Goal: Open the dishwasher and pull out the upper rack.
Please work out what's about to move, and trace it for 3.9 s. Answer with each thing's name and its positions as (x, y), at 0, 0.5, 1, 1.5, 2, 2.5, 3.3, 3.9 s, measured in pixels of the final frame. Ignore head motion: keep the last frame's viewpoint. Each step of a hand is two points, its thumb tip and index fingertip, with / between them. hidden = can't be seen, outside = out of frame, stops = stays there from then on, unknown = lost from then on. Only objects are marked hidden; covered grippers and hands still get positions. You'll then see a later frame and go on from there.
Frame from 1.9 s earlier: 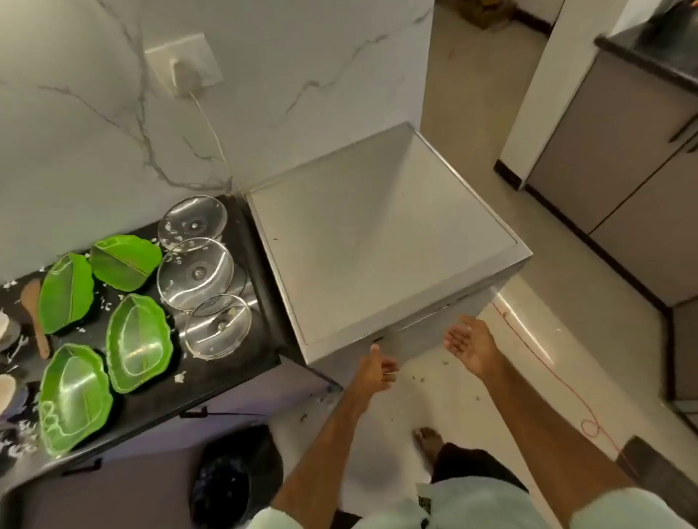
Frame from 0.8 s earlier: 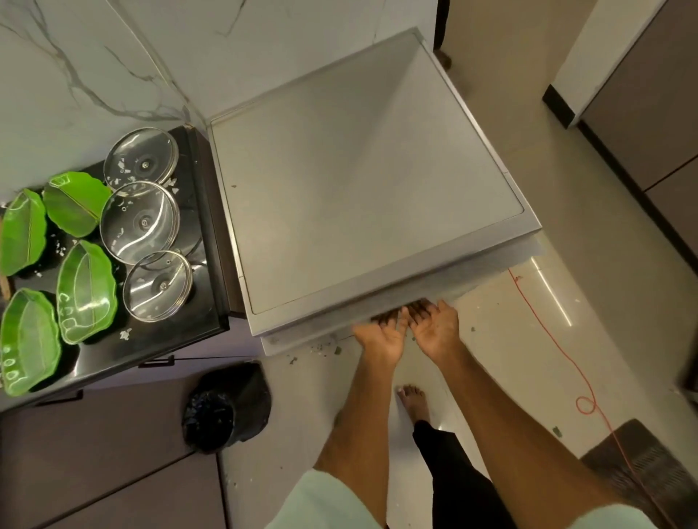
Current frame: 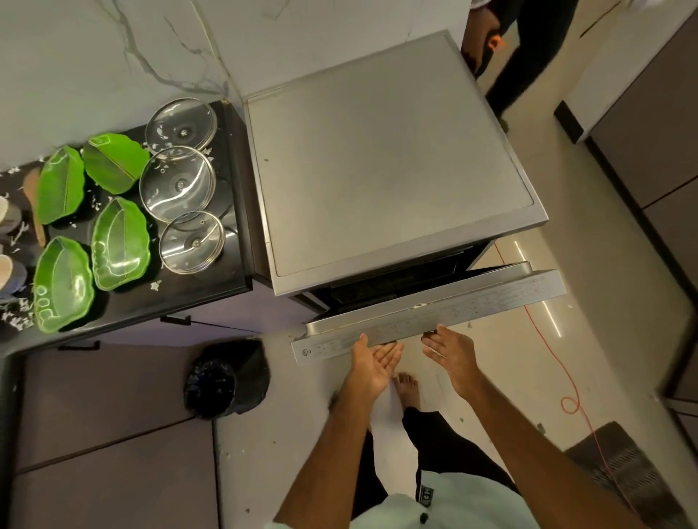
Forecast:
silver dishwasher door: (428, 313) (428, 316) (433, 378) (428, 381) (419, 371) (417, 379) stops
left hand: (369, 335)/(389, 346) (372, 331)/(364, 314) (392, 432)/(390, 417) (411, 489)/(413, 468) (406, 481)/(409, 459) (401, 434)/(403, 419) (370, 330)/(373, 303) (373, 309)/(368, 274)
right hand: (436, 328)/(430, 330) (410, 308)/(418, 296) (438, 423)/(447, 396) (450, 491)/(456, 475) (439, 471)/(445, 444) (437, 446)/(437, 414) (427, 331)/(425, 297) (421, 293)/(419, 259)

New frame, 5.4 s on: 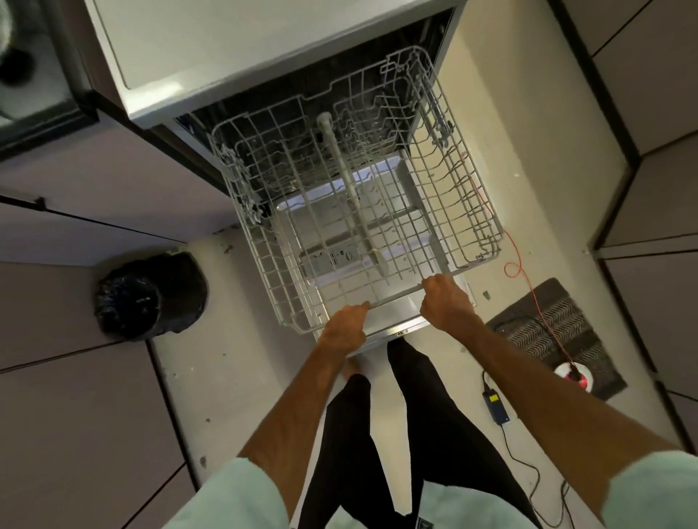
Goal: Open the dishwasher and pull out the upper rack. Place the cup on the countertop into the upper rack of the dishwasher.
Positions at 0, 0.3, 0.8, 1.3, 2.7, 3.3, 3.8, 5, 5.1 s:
grey wire upper rack: (358, 196) (359, 198) (360, 201) (368, 185) stops
left hand: (354, 328)/(364, 300) (360, 334)/(366, 304) (356, 344)/(361, 302) (246, 370)/(254, 348) outside outside outside outside outside
right hand: (431, 298)/(428, 292) (433, 302)/(427, 287) (424, 319)/(426, 288) (303, 325)/(303, 310) outside outside outside outside outside

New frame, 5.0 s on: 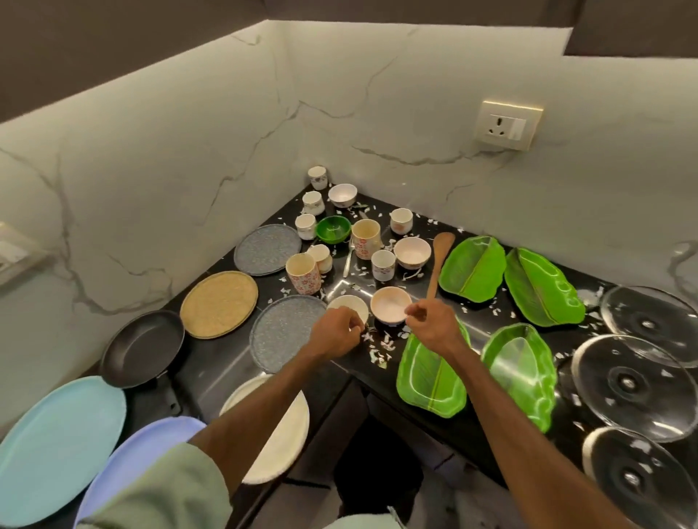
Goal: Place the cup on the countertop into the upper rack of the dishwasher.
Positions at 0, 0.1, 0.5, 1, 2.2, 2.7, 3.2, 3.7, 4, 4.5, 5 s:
white cup with orange pattern: (320, 259) (320, 259) (320, 259) (325, 256) (378, 295) (533, 393) outside outside outside outside outside
white cup with dark floral band: (383, 265) (383, 265) (383, 265) (379, 255) (422, 338) (584, 453) outside outside outside outside outside
left hand: (357, 329)/(361, 329) (339, 317)/(345, 315) (315, 275)/(314, 269) (328, 260)/(313, 238) (372, 294)/(380, 295) (541, 407)/(539, 388) outside outside outside outside outside
right hand: (411, 321)/(407, 317) (403, 306)/(402, 298) (382, 267)/(390, 252) (369, 262)/(376, 267) (406, 328)/(422, 327) (579, 432)/(562, 439) outside outside outside outside outside

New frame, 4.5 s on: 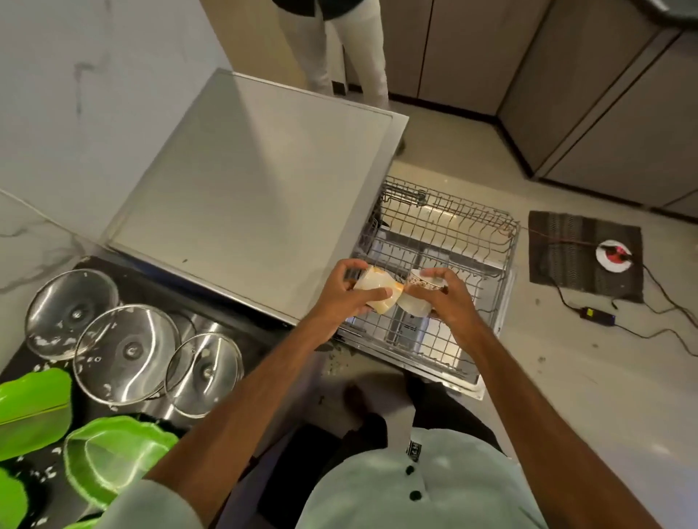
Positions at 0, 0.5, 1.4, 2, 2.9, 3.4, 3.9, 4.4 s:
white cup with orange pattern: (378, 289) (403, 272) (353, 265) (350, 265) (350, 267) (345, 275) (337, 288) (325, 308)
white cup with dark floral band: (421, 292) (432, 281) (405, 293) (384, 279) (366, 275) (362, 277) stops
left hand: (390, 294)/(369, 267) (414, 280)/(391, 268) (359, 271)/(336, 261) (355, 273)/(333, 261) (364, 298)/(351, 278) unknown
right hand: (406, 288)/(421, 275) (418, 277)/(438, 269) (395, 292)/(401, 292) (381, 288)/(388, 273) (359, 281)/(374, 263) unknown

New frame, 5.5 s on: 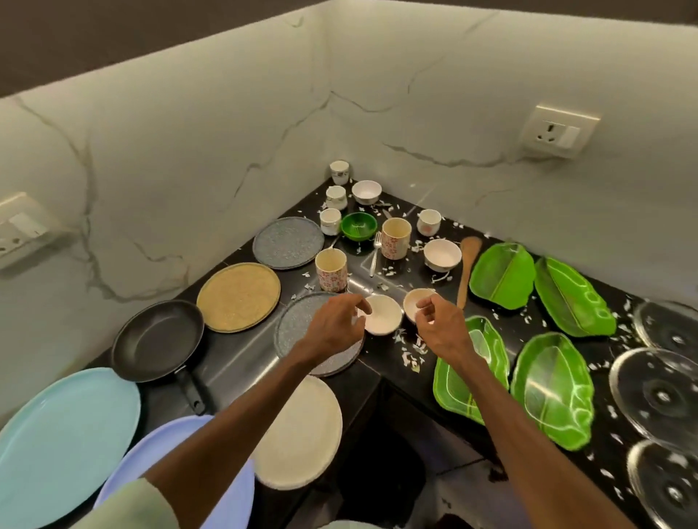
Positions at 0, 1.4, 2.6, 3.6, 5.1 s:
small white teacup: (330, 220) (334, 215) (476, 350) outside outside
small white teacup with orange motif: (429, 221) (423, 206) (536, 404) outside outside
left hand: (364, 319)/(370, 311) (339, 233)/(331, 225) (477, 330)/(476, 341) outside outside
right hand: (420, 314)/(418, 308) (423, 213)/(424, 216) (535, 391)/(524, 380) outside outside

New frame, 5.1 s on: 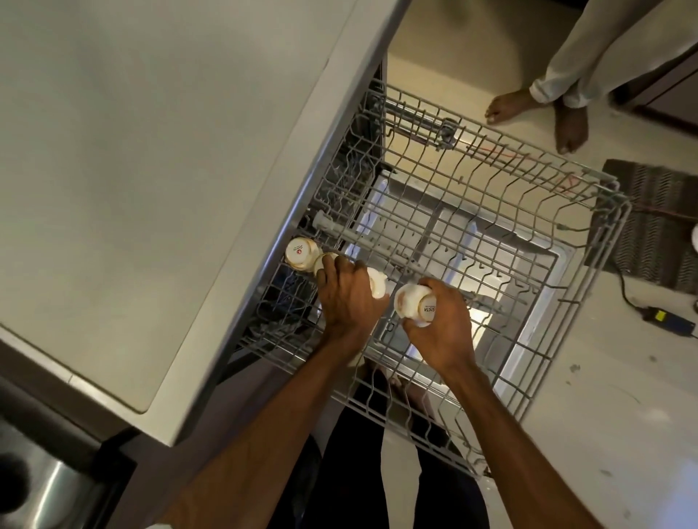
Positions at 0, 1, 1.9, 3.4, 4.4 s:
small white teacup: (373, 284) (378, 284) (375, 285) outside hidden
small white teacup with orange motif: (416, 304) (407, 303) (400, 302) outside hidden
left hand: (386, 292)/(355, 275) (376, 313)/(362, 270) (374, 315)/(362, 274) outside unknown
right hand: (406, 326)/(421, 285) (392, 319)/(420, 280) (386, 323)/(406, 285) outside outside

